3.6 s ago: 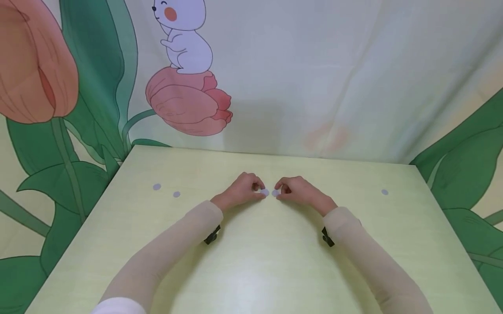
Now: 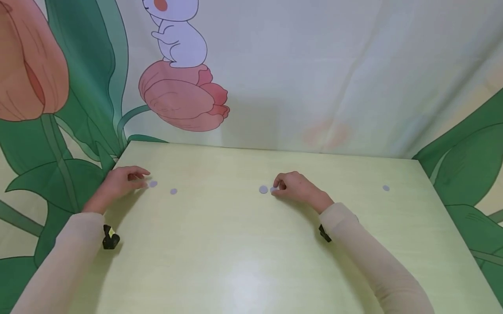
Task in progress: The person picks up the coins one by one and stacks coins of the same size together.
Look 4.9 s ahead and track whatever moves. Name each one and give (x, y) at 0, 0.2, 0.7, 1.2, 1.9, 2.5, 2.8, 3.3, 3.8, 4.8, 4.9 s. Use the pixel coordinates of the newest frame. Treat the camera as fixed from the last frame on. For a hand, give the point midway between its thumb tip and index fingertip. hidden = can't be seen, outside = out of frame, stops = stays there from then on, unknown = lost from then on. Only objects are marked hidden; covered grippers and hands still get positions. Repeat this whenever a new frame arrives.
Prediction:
medium silver coin: (153, 184) (153, 184) (153, 184) (153, 184) (153, 184) (153, 184) (153, 184) (160, 179) (168, 175) (183, 173) (183, 173)
left hand: (156, 177) (157, 181) (160, 180) (160, 181) (161, 181) (160, 181) (161, 181) (166, 178) (172, 174) (185, 173) (185, 173)

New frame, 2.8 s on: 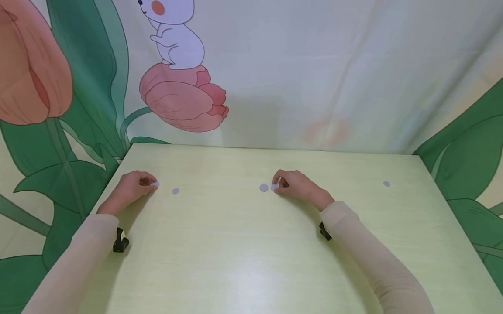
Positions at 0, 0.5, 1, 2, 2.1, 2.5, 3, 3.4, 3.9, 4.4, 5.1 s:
medium silver coin: (156, 184) (162, 179) (169, 175) (184, 172) (184, 172) (184, 173) (185, 172) (186, 173) (189, 173) (193, 172) (200, 173)
left hand: (163, 181) (168, 178) (174, 174) (187, 172) (187, 173) (187, 172) (189, 172) (189, 172) (192, 172) (195, 172) (201, 173)

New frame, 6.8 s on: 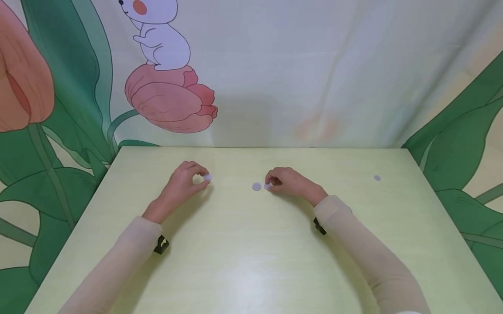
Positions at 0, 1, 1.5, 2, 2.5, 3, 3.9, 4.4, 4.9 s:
medium silver coin: (207, 177) (214, 178) (221, 178) (233, 178) (251, 184) (258, 184) (262, 186) stops
left hand: (208, 176) (213, 177) (219, 177) (230, 177) (246, 181) (252, 182) (255, 183) stops

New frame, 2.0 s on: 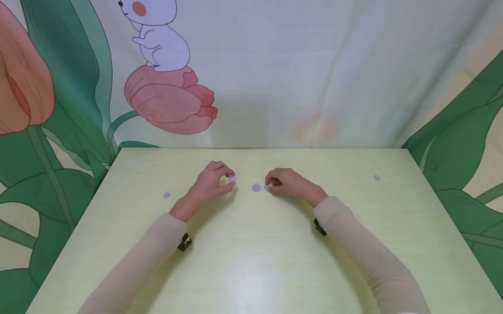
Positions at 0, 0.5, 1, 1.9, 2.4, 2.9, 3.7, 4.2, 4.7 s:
medium silver coin: (233, 179) (251, 184) (258, 185) (262, 186) (265, 187) stops
left hand: (230, 178) (246, 182) (252, 183) (255, 183) stops

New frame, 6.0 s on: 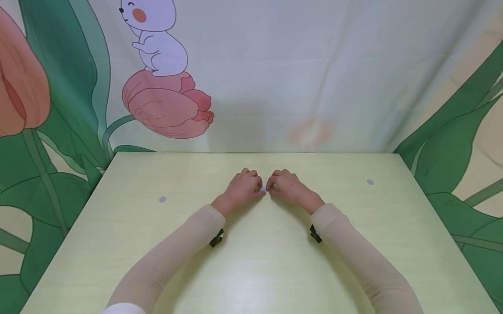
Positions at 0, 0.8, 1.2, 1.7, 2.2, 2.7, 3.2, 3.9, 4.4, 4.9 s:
right hand: (262, 187) (277, 183) (308, 176) (342, 177) (354, 177) (355, 180) (351, 179) stops

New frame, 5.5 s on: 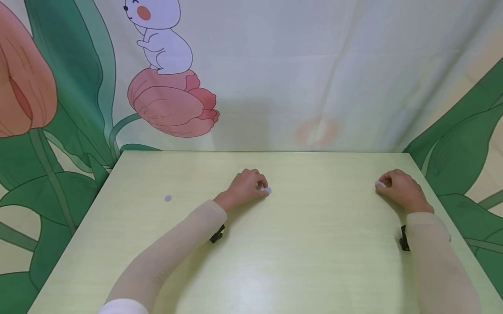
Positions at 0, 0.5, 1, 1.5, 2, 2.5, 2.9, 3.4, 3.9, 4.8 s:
small silver coin: (380, 183) (379, 184) (377, 183) (369, 180) (359, 176) (355, 177) (349, 178) (342, 178) (337, 178) (313, 176)
right hand: (359, 181) (359, 181) (357, 181) (350, 178) (343, 175) (338, 177) (333, 177) (327, 178) (323, 178) (302, 177)

